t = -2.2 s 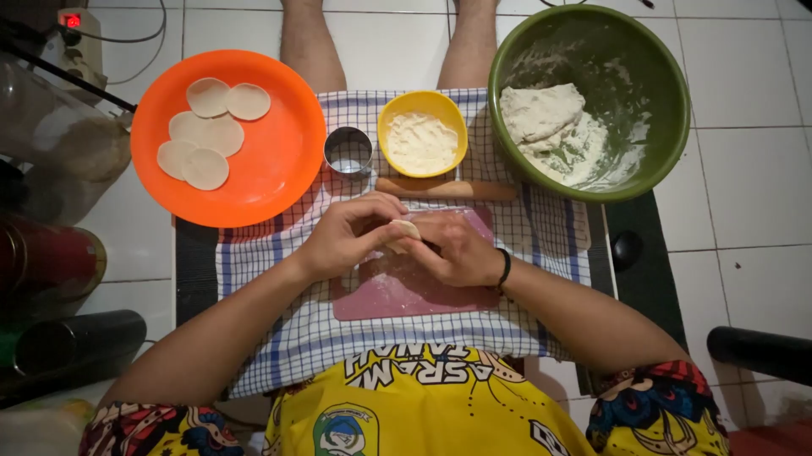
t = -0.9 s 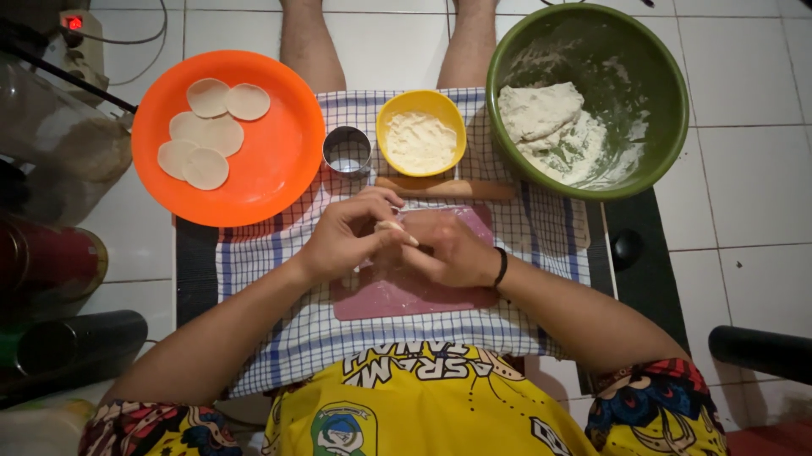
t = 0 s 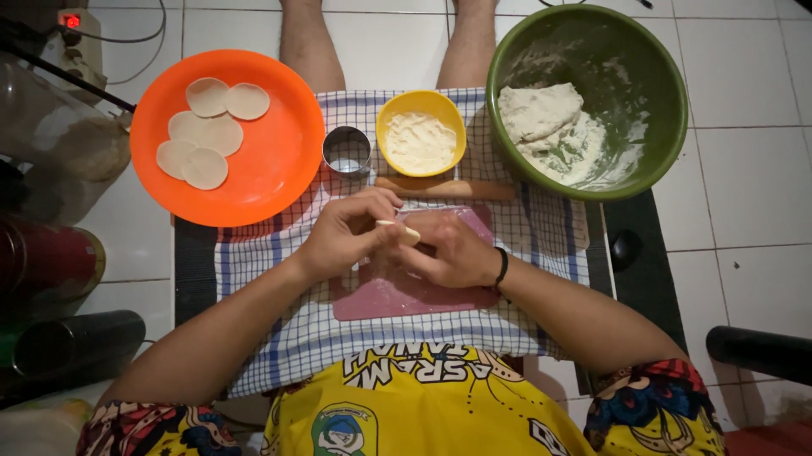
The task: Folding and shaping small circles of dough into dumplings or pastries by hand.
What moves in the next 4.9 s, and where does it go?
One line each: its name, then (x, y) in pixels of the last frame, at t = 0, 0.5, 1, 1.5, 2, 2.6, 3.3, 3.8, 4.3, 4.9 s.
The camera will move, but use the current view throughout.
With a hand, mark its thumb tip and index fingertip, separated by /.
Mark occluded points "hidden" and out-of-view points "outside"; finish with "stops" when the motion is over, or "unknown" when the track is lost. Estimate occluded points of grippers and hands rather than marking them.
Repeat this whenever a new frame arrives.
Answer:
small pale dough circle: (401, 232) (406, 230) (404, 236) (403, 228) (405, 223) (404, 222) (404, 228) (398, 234) (400, 214) (401, 221)
left hand: (401, 230)/(395, 231) (402, 226)/(398, 227) (407, 240)/(404, 230) (399, 223)/(396, 219) (400, 219)/(398, 216) (402, 224)/(394, 230) (402, 221)/(400, 226) (399, 221)/(398, 227) (401, 217)/(403, 210) (398, 214)/(395, 217)
right hand: (391, 248)/(411, 258) (394, 239)/(420, 249) (393, 245)/(417, 256) (388, 244)/(412, 251) (402, 226)/(414, 247) (398, 230)/(414, 249) (404, 230)/(421, 249) (403, 226)/(419, 250) (404, 223)/(415, 231) (395, 235)/(411, 244)

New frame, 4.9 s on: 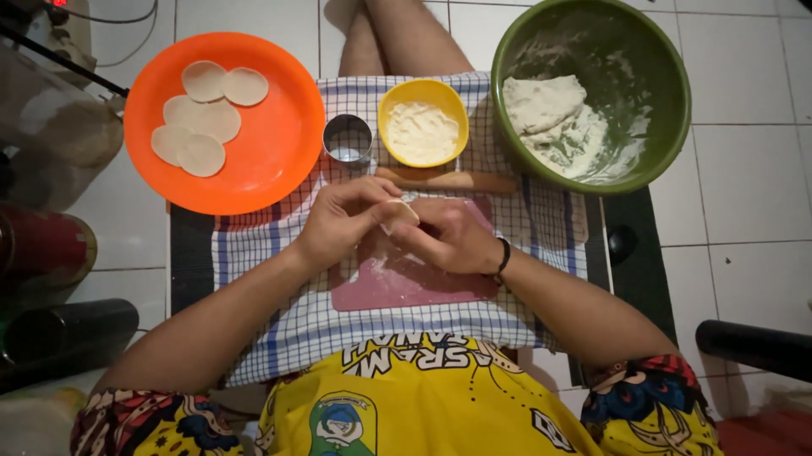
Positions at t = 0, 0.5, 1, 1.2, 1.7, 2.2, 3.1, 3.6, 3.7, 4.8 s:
small pale dough circle: (400, 215) (401, 214) (402, 228) (404, 231) (403, 232) (402, 233) (403, 223) (407, 219) (407, 219) (411, 207)
left hand: (397, 208)/(393, 211) (397, 208)/(397, 211) (402, 215)/(399, 223) (402, 215)/(402, 224) (401, 216)/(402, 222) (399, 219)/(403, 215) (402, 216)/(401, 204) (405, 215)/(409, 200) stops
right hand: (394, 229)/(409, 238) (402, 225)/(416, 243) (397, 231)/(418, 250) (400, 229)/(423, 250) (400, 228)/(415, 249) (398, 231)/(415, 249) (402, 227)/(422, 247) (402, 231)/(420, 249) (402, 231)/(420, 247) (407, 219)/(425, 239)

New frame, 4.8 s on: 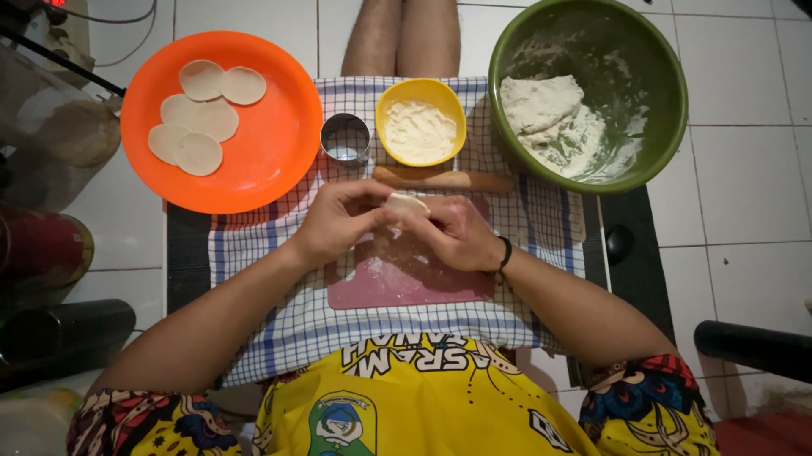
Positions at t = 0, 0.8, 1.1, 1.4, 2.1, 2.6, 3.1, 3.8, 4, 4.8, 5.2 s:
small pale dough circle: (407, 206) (407, 226) (406, 225) (409, 219) (400, 230) (404, 228) (407, 219) (403, 226) (403, 228) stops
left hand: (399, 220)/(401, 198) (400, 220)/(393, 230) (396, 217)/(392, 226) (397, 215)/(397, 220) (397, 231)/(393, 227) (393, 221)/(394, 226) (401, 216)/(399, 220) (403, 230)/(404, 222) (404, 231)/(400, 230) (401, 231)/(398, 228) (404, 234)/(404, 224)
right hand: (403, 219)/(421, 239) (398, 239)/(416, 257) (390, 240)/(411, 252) (395, 231)/(421, 243) (389, 248)/(416, 253) (386, 243)/(409, 247) (395, 231)/(403, 242) (396, 237)/(403, 251) (394, 240)/(406, 251) (393, 244)/(412, 254) (393, 239)/(416, 254)

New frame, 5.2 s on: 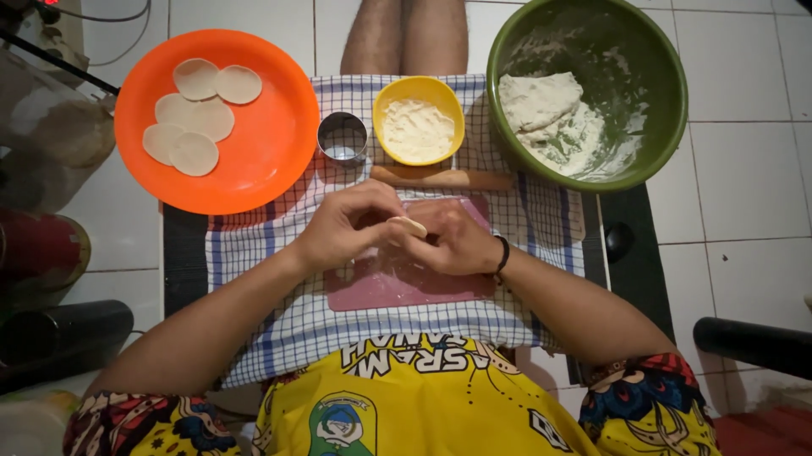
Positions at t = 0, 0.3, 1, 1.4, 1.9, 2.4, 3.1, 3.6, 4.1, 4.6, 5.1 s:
small pale dough circle: (407, 228) (401, 228) (397, 231) (398, 236) (397, 239) (404, 234) (409, 248) (408, 251) (412, 234) (397, 231) (399, 236)
left hand: (404, 231)/(403, 220) (405, 232)/(402, 226) (405, 231)/(399, 229) (402, 223)/(404, 219) (398, 220)/(400, 218) (402, 240)/(398, 241) (407, 252)/(401, 250) (407, 248)/(398, 252) (402, 228)/(405, 232) (391, 212)/(394, 221) (399, 227)/(399, 229)
right hand: (393, 236)/(415, 251) (389, 246)/(411, 252) (392, 240)/(415, 253) (394, 231)/(423, 250) (398, 229)/(423, 248) (403, 226)/(423, 244) (401, 235)/(422, 257) (400, 229)/(426, 250) (418, 209)/(438, 238) (400, 231)/(421, 251) (398, 234)/(416, 249)

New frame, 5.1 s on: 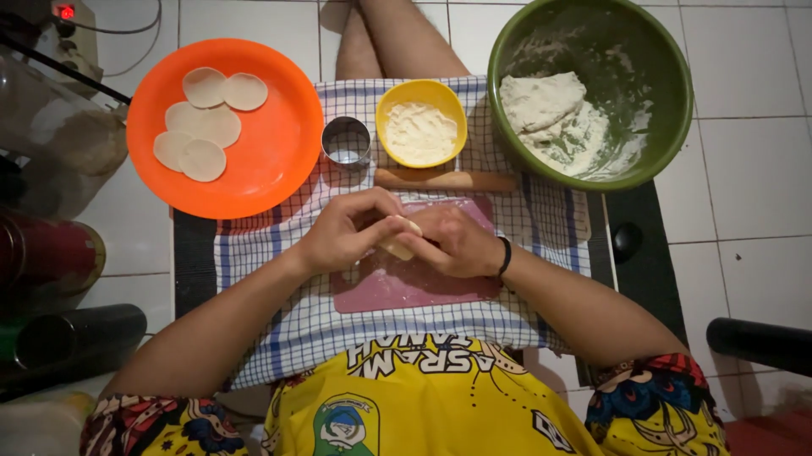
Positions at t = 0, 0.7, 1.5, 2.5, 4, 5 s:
small pale dough circle: (401, 238) (399, 221) (395, 225) (402, 234) (404, 219) (406, 241)
left hand: (401, 229)/(401, 231) (400, 222)/(398, 223) (407, 234)/(396, 227) (402, 229)/(403, 224) (402, 222)/(404, 203) (405, 237)/(398, 237)

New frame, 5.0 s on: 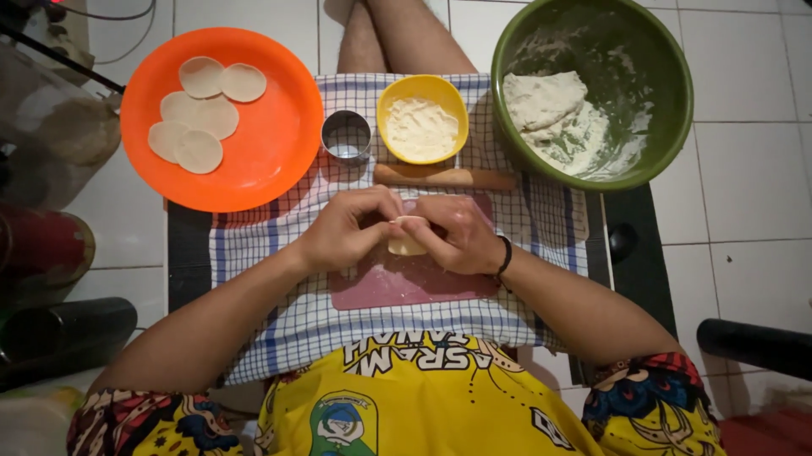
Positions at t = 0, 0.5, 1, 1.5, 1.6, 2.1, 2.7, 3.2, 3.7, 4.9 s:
small pale dough circle: (407, 237) (412, 219) (405, 207) (398, 199) (398, 200) (408, 197) (404, 194) (402, 197) (401, 208) (406, 201)
left hand: (406, 233)/(399, 233) (407, 221)/(406, 226) (400, 208)/(402, 210) (395, 189)/(399, 188) (394, 192)/(401, 188) (406, 218)/(409, 190) (389, 189)/(400, 188) (402, 193)/(405, 188) (404, 213)/(401, 209) (398, 201)/(404, 199)
right hand: (406, 219)/(416, 232) (409, 206)/(406, 208) (409, 201)/(403, 191) (392, 241)/(392, 170) (397, 226)/(398, 176) (408, 200)/(409, 185) (411, 194)/(404, 183) (405, 200)/(398, 197) (401, 220)/(400, 223) (402, 214)/(415, 227)

